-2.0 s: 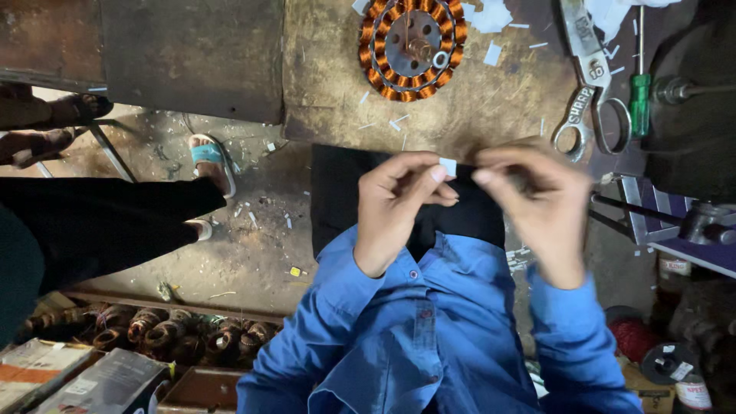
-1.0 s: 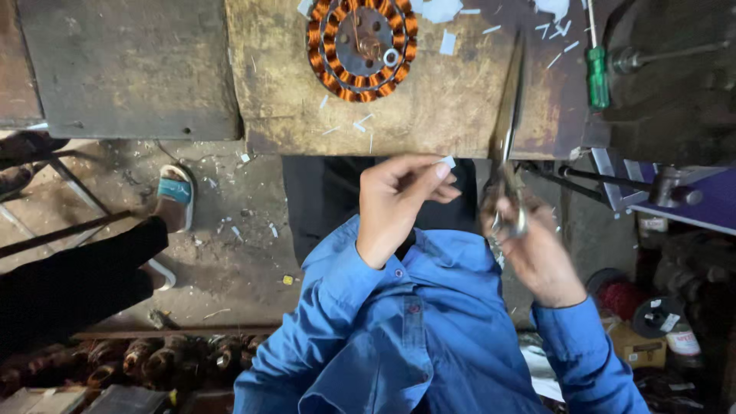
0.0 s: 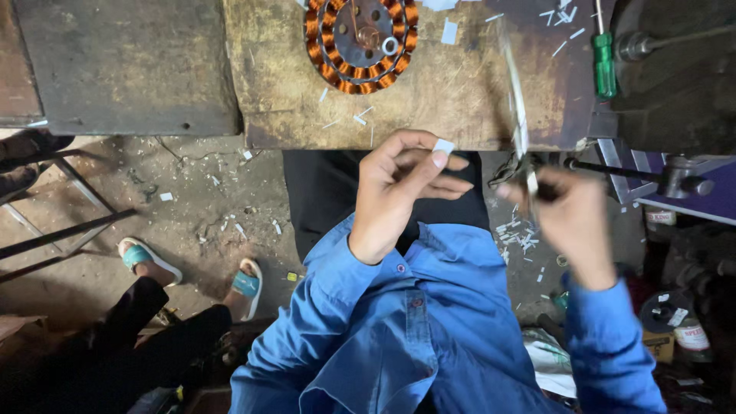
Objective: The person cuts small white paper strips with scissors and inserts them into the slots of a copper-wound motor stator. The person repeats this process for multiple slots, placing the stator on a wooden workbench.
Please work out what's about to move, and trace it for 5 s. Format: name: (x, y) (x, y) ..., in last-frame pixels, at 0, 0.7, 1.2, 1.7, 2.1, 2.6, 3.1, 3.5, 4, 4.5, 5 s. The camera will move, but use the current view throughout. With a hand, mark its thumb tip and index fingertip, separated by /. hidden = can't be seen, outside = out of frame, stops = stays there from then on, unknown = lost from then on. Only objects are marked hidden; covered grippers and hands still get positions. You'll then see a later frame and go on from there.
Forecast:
copper-wound motor stator: (361, 36) (361, 36) (361, 36) (361, 36) (400, 101) (393, 120) (407, 114) (400, 120) (400, 115) (405, 82) (360, 65)
large metal scissors: (521, 144) (522, 45) stops
small white paper strip: (443, 147) (453, 163) (449, 165) (519, 102) (438, 91) (420, 138) (426, 118) (416, 130) (426, 122) hidden hidden
small white paper strip: (450, 32) (450, 32) (450, 32) (450, 32) (450, 32) (450, 32) (450, 32) (450, 32) (450, 32) (450, 32) (444, 106)
left hand: (436, 157)/(440, 146) (444, 168)/(445, 157) (442, 177)/(432, 161) outside (403, 120)/(391, 84) (398, 144)/(390, 103) (420, 133)/(401, 102) (415, 156)/(388, 105) (405, 140)/(379, 117) (394, 110)/(383, 100) (397, 151)/(387, 147)
right hand: (502, 192)/(514, 187) (456, 170)/(462, 158) (456, 173)/(458, 162) (520, 103)/(519, 98) (445, 85)/(460, 80) (425, 141)/(431, 134) (429, 122)/(433, 115) (411, 137)/(436, 95) (416, 137)/(439, 110) (431, 104)/(452, 85) (439, 168)/(437, 143)

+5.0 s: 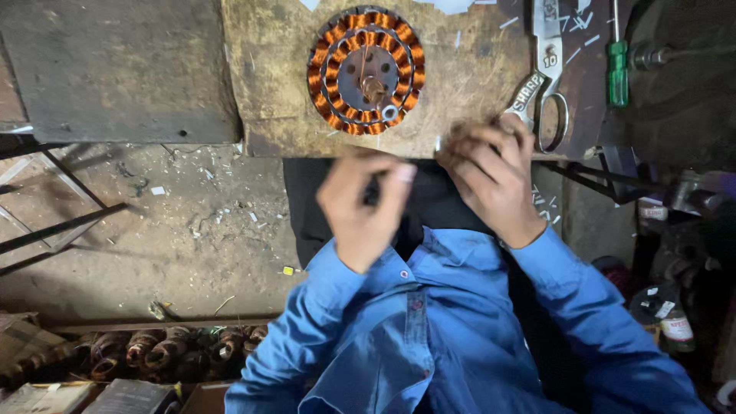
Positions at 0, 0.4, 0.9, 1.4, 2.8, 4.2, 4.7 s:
large metal scissors: (547, 60) (547, 60) (531, 166) (501, 198) (562, 99) (562, 43) (562, 43)
small white paper strip: (449, 113) (447, 154) (451, 144) (453, 140) (451, 141) (461, 170) (463, 165)
left hand: (404, 161)/(393, 156) (442, 166)/(443, 158) (444, 159)/(443, 150) (446, 151)/(447, 146) (439, 150)/(445, 140) (458, 181)/(444, 164) (444, 175)/(416, 149)
right hand: (442, 174)/(442, 149) (532, 120)/(555, 111) (514, 218)/(511, 221) (477, 236)/(496, 225) (549, 145)/(570, 137) (454, 171)/(462, 155) (471, 158)/(474, 147)

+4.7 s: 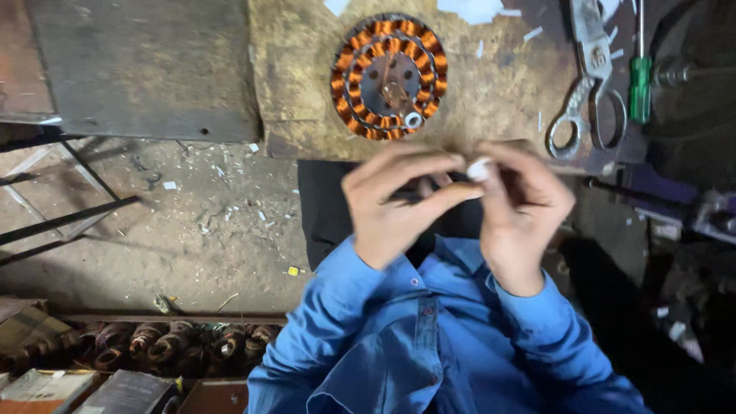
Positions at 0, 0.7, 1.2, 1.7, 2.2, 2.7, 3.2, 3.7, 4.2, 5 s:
copper-wound motor stator: (389, 77) (405, 117) (418, 127) (422, 133) (414, 163) (389, 76) (394, 65) stops
large metal scissors: (596, 58) (596, 58) (596, 58) (596, 58) (596, 58) (596, 58) (596, 58) (596, 58) (557, 123) (545, 197)
small white paper strip: (477, 170) (440, 124) (448, 139) (449, 140) (426, 172) hidden hidden hidden hidden hidden
small white paper strip: hidden hidden hidden hidden hidden hidden (451, 41) (463, 179) (466, 164) (465, 161)
left hand: (459, 181)/(432, 153) (423, 133)/(407, 94) (429, 148)/(422, 111) (438, 162)/(429, 113) (439, 201)/(416, 145) (385, 35)/(363, 15) (448, 192)/(437, 189) (455, 186)/(453, 164) (465, 169)/(468, 163) (460, 168)/(466, 162)
right hand: (487, 164)/(491, 153) (441, 132)/(451, 125) (452, 147)/(465, 137) (455, 148)/(487, 121) (427, 183)/(437, 141) (462, 65)/(472, 36) (422, 146)/(466, 68) (475, 182)/(484, 173) (541, 178)/(573, 161) (516, 235)/(536, 238)

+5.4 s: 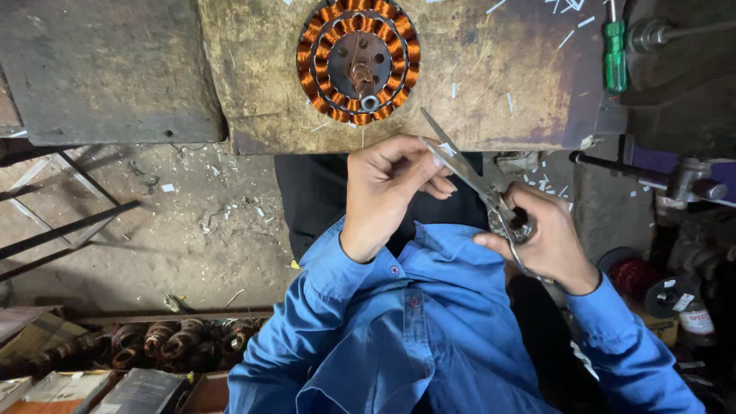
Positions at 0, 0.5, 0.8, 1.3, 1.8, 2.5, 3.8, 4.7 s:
copper-wound motor stator: (358, 62) (358, 62) (358, 62) (358, 62) (358, 62) (358, 62) (411, 102) (413, 104)
large metal scissors: (492, 200) (556, 71) (546, 20) stops
small white paper strip: (446, 149) (448, 147) (446, 163) (462, 167) (453, 166) (560, 154) (442, 114) (433, 112)
left hand: (434, 159)/(439, 150) (437, 154)/(446, 146) (444, 163)/(451, 155) (449, 176)/(453, 158) (447, 181)/(438, 166) (477, 127)/(470, 105) (402, 132)/(404, 81) (421, 125)/(412, 81)
right hand: (480, 242)/(513, 222) (547, 148)/(573, 134) (451, 180)/(456, 167) (464, 177)/(471, 164) (457, 170)/(458, 156) (572, 165)/(577, 155) (452, 123)/(460, 118) (447, 125)/(445, 109)

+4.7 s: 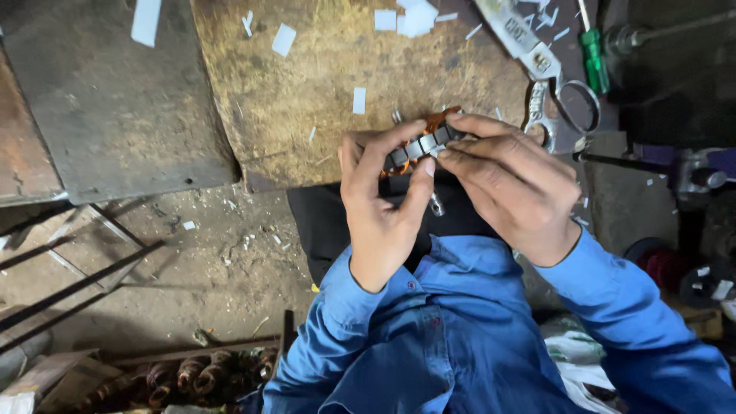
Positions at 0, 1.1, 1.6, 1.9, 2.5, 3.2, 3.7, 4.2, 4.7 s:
copper-wound motor stator: (419, 145) (417, 141) (412, 160) (411, 130) (355, 107) (344, 107) stops
large metal scissors: (539, 62) (539, 62) (539, 62) (539, 62) (539, 62) (539, 62) (544, 83) (497, 205) (497, 218)
small white paper strip: (438, 151) (431, 144) (418, 162) (430, 126) hidden hidden hidden hidden hidden
small white paper strip: hidden hidden hidden hidden hidden (451, 189) (444, 160) (454, 158) (454, 164)
left hand: (428, 164)/(415, 128) (427, 164)/(416, 125) (424, 182)/(392, 141) (413, 153)/(411, 141) (340, 103)/(323, 81) (450, 195)/(444, 180) (444, 170)/(447, 168) (450, 164)/(455, 157) (446, 172)/(452, 163)
right hand: (452, 163)/(449, 152) (441, 149)/(456, 115) (425, 165)/(440, 130) (433, 139)/(449, 130) (463, 66)/(464, 34) (465, 187)/(465, 175) (543, 148)/(579, 131) (539, 242)/(523, 226) (487, 259)/(508, 245)

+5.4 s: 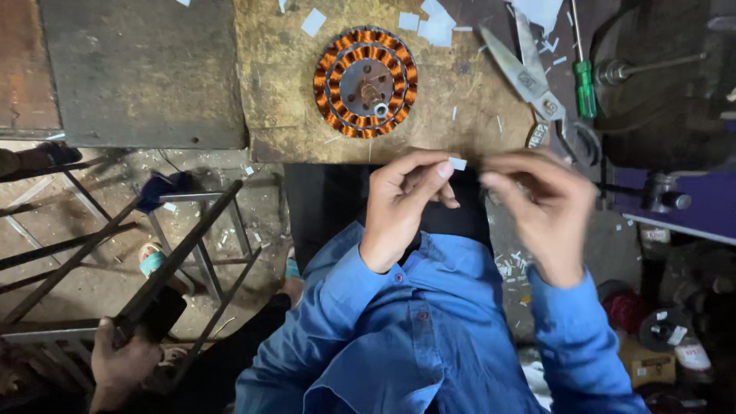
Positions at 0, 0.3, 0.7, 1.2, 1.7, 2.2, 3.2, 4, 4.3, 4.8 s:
copper-wound motor stator: (366, 83) (366, 83) (366, 83) (366, 83) (396, 108) (392, 123) (404, 128) (415, 133) (407, 110) (417, 109)
small white paper strip: (457, 163) (456, 164) (462, 168) (464, 169) (433, 96) (416, 135) (425, 132) (417, 134) (424, 104) (436, 102)
left hand: (446, 167)/(456, 158) (447, 170)/(451, 156) (453, 182)/(447, 163) (442, 181)/(425, 161) (397, 121)/(386, 82) (404, 139)/(390, 107) (417, 145)/(401, 103) (414, 157)/(389, 129) (409, 135)/(407, 122) (415, 136)/(417, 124)
right hand: (488, 176)/(496, 161) (461, 176)/(464, 162) (464, 173)/(467, 164) (469, 166)/(475, 158) (449, 97)/(454, 83) (431, 142)/(432, 134) (429, 133)/(445, 105) (423, 150)/(447, 118) (423, 123)/(443, 113) (436, 119)/(443, 114)

